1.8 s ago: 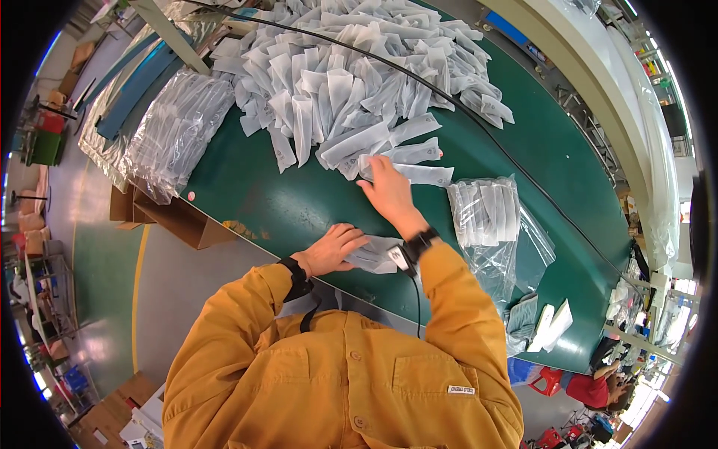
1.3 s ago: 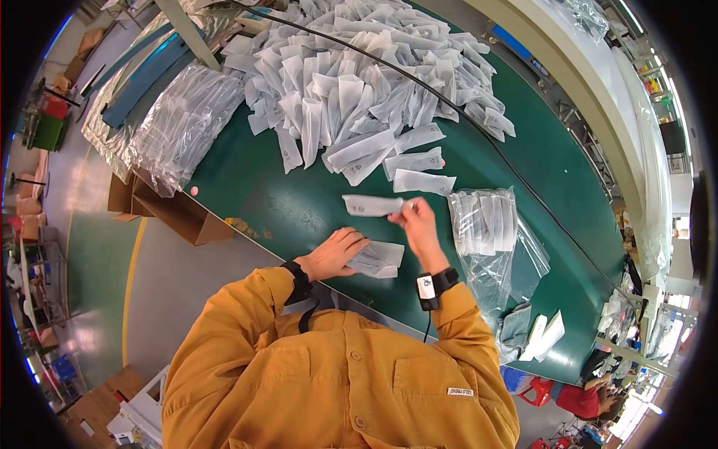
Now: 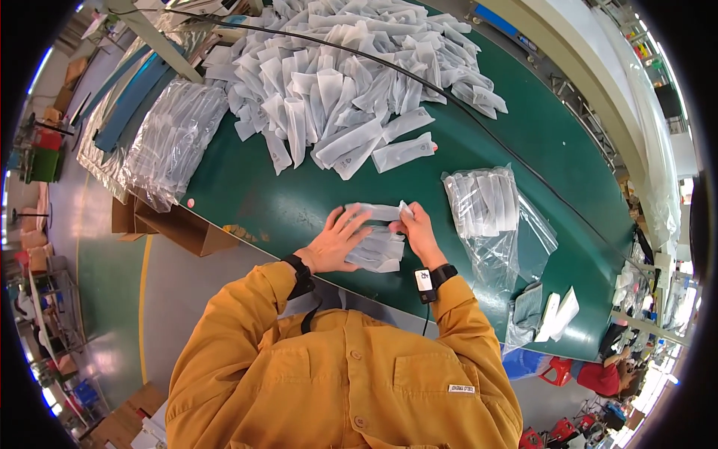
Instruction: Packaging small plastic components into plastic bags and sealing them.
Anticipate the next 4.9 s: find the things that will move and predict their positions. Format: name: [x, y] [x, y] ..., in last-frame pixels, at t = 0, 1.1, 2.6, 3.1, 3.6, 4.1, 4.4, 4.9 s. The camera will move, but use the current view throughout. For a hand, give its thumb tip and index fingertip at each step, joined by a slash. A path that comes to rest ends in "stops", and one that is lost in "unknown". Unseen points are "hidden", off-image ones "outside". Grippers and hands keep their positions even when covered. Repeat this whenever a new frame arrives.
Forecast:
clear plastic bag of sleeved parts: [485, 220] [485, 220] [485, 220] [492, 220] [478, 206] [475, 209] [477, 209] [471, 205]
stack of white sleeved parts: [377, 249] [378, 240] [455, 319] [480, 268] [469, 226] [459, 195] [460, 202] [451, 200]
left hand: [354, 266]/[371, 231] [357, 264]/[371, 227] [436, 289]/[452, 266] [482, 256]/[481, 254] [472, 245]/[474, 245] [467, 278]/[471, 280] [466, 266]/[469, 264] [455, 267]/[451, 265]
right hand: [400, 209]/[402, 214] [394, 275]/[394, 265] [442, 338]/[468, 312] [478, 287]/[487, 254] [464, 233]/[458, 214] [436, 200]/[474, 185] [441, 224]/[476, 201] [444, 213]/[465, 194]

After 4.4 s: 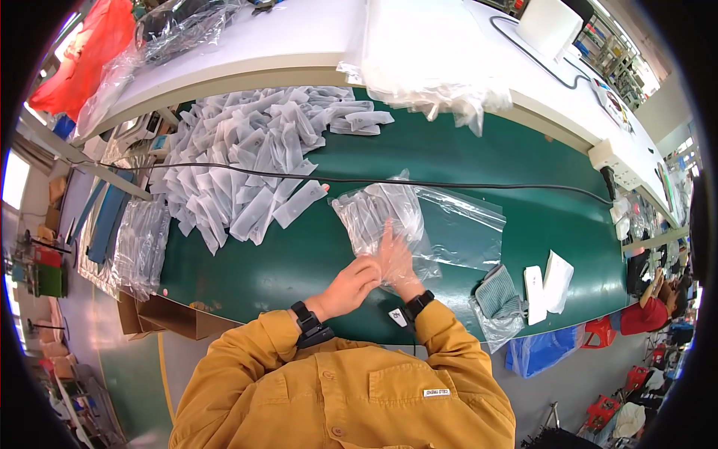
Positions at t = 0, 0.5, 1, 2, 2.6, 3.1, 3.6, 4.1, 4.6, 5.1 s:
white sleeved part: [298, 203] [298, 203] [298, 203] [298, 203] [311, 197] [289, 266] [279, 271] [295, 288] [295, 292] hidden
white sleeved part: [291, 185] [291, 185] [291, 185] [291, 185] [305, 178] [289, 242] [289, 243] [299, 244] [270, 261] [292, 283]
left hand: [378, 282]/[379, 279] [372, 287]/[369, 285] [381, 287]/[378, 274] [414, 277]/[422, 269] [310, 215]/[307, 195] [284, 275]/[281, 266] [270, 268]/[268, 261] [292, 291]/[298, 284] [291, 299]/[291, 290] [287, 295]/[290, 286]
right hand: [363, 251]/[390, 217] [362, 241]/[374, 215] [395, 220]/[400, 217] [366, 245]/[373, 229] [463, 278]/[464, 279] [306, 270]/[304, 253] [314, 283]/[314, 271] [291, 255]/[287, 246] [279, 263]/[274, 250] [282, 251]/[297, 243]

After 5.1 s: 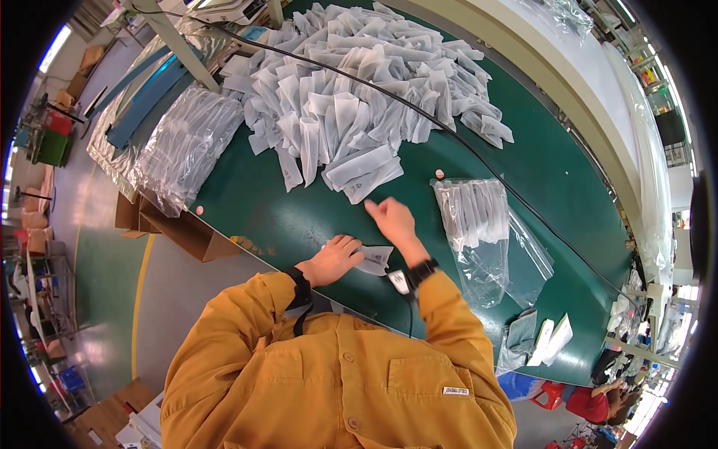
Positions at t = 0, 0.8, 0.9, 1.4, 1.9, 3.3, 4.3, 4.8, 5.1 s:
stack of white sleeved parts: hidden [365, 270] [366, 271] [362, 271] [364, 266] [358, 264] [363, 264] [362, 260] [357, 255]
white sleeved part: [375, 182] [375, 200] [378, 225] [354, 231] hidden hidden hidden hidden hidden
white sleeved part: hidden hidden hidden hidden [351, 162] [343, 171] [354, 215] [368, 242] hidden
left hand: [350, 262]/[359, 255] [345, 269]/[359, 260] [344, 270]/[358, 261] [345, 272]/[358, 260] [342, 276]/[353, 263] [344, 282]/[354, 258] [346, 279]/[361, 250] [344, 276]/[361, 246] [351, 273]/[365, 237]
right hand: [362, 214]/[377, 211] [368, 201]/[376, 193] [364, 203]/[370, 197] [371, 249]/[379, 239] [375, 175]/[385, 168] [349, 194]/[343, 186] [369, 233]/[375, 218] [369, 267]/[376, 241] [352, 277]/[361, 240]

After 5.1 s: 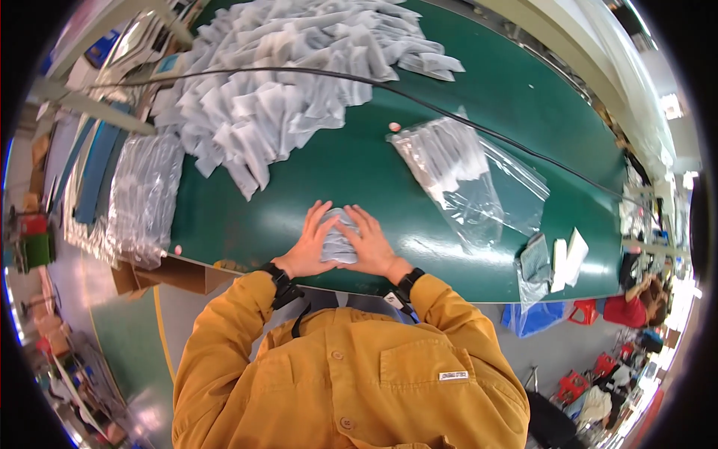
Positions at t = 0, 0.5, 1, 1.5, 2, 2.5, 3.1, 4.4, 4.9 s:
stack of white sleeved parts: [339, 237] [392, 269] [475, 252] [466, 190] [451, 190] hidden hidden hidden hidden
left hand: [340, 257]/[339, 217] [383, 261]/[400, 244] [445, 253]/[452, 247] [452, 260]/[451, 255] [450, 264]/[450, 259] [446, 261]/[451, 255] [264, 143]/[257, 139] [273, 227]/[273, 218] [279, 237]/[274, 233]
right hand: [343, 260]/[337, 221] [389, 286]/[401, 252] [471, 274]/[487, 250] [458, 218]/[462, 204] [445, 220]/[464, 202] [457, 198]/[487, 178] [427, 180]/[427, 172] [329, 232]/[325, 221] [323, 240]/[320, 225]

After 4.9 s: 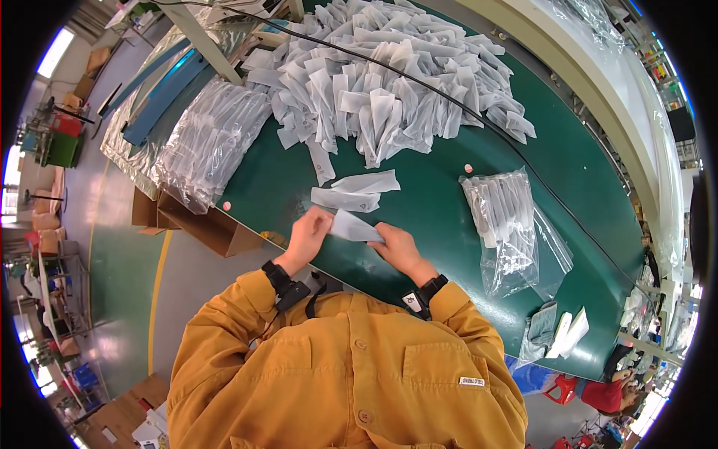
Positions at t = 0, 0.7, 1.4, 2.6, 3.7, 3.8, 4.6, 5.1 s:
white sleeved part: [367, 183] [367, 183] [337, 216] hidden hidden hidden hidden hidden
white sleeved part: [321, 162] [321, 162] [321, 162] [354, 170] hidden hidden hidden hidden
stack of white sleeved parts: hidden hidden [360, 243] [358, 235] [353, 227] [356, 231] [494, 294] [478, 242]
left hand: [338, 230]/[335, 224] [345, 235]/[349, 227] [340, 239]/[354, 228] [337, 249]/[354, 228] [338, 236]/[360, 201] [339, 236]/[362, 202] [469, 282]/[472, 277] [472, 294]/[472, 288]
right hand: [372, 246]/[374, 232] [362, 216]/[363, 203] [358, 218]/[361, 210] [376, 193]/[378, 182] [359, 244]/[367, 207] [361, 246]/[370, 209] [488, 317]/[489, 297] [460, 263]/[478, 246]

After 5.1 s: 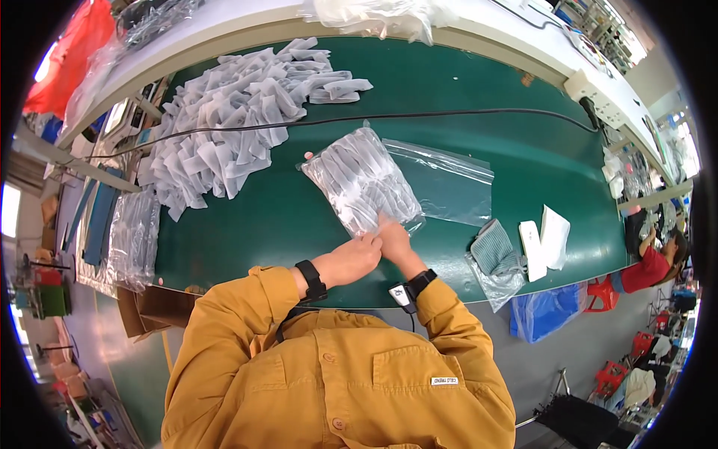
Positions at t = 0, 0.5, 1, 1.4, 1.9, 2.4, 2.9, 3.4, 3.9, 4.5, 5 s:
white sleeved part: hidden hidden hidden [282, 171] [279, 197] [273, 198] [273, 198] [266, 226] hidden hidden hidden
stack of white sleeved parts: hidden hidden hidden hidden [285, 231] [266, 236] [274, 251] [276, 251] [278, 248] [285, 246] [279, 241]
white sleeved part: hidden hidden hidden hidden [269, 148] [269, 148] [269, 148] [269, 148] [276, 172] hidden hidden
white sleeved part: hidden hidden hidden hidden hidden [251, 171] [251, 171] [251, 171] [251, 171] [266, 174] [272, 220]
left hand: [369, 262]/[369, 256] [373, 269]/[375, 263] [286, 169]/[280, 145] [292, 199]/[284, 172] [272, 200]/[266, 197] [260, 251]/[253, 241] [270, 259]/[269, 253] [270, 255]/[274, 245] [269, 260]/[275, 239] [276, 267]/[281, 234] [271, 262]/[276, 229]
right hand: [362, 240]/[377, 215] [358, 239]/[372, 210] [424, 253]/[425, 245] [298, 189]/[299, 178] [285, 209]/[291, 198] [283, 263]/[277, 247] [287, 253]/[288, 244] [295, 234]/[295, 226] [296, 189]/[301, 183] [278, 169]/[280, 160] [286, 239]/[281, 217]

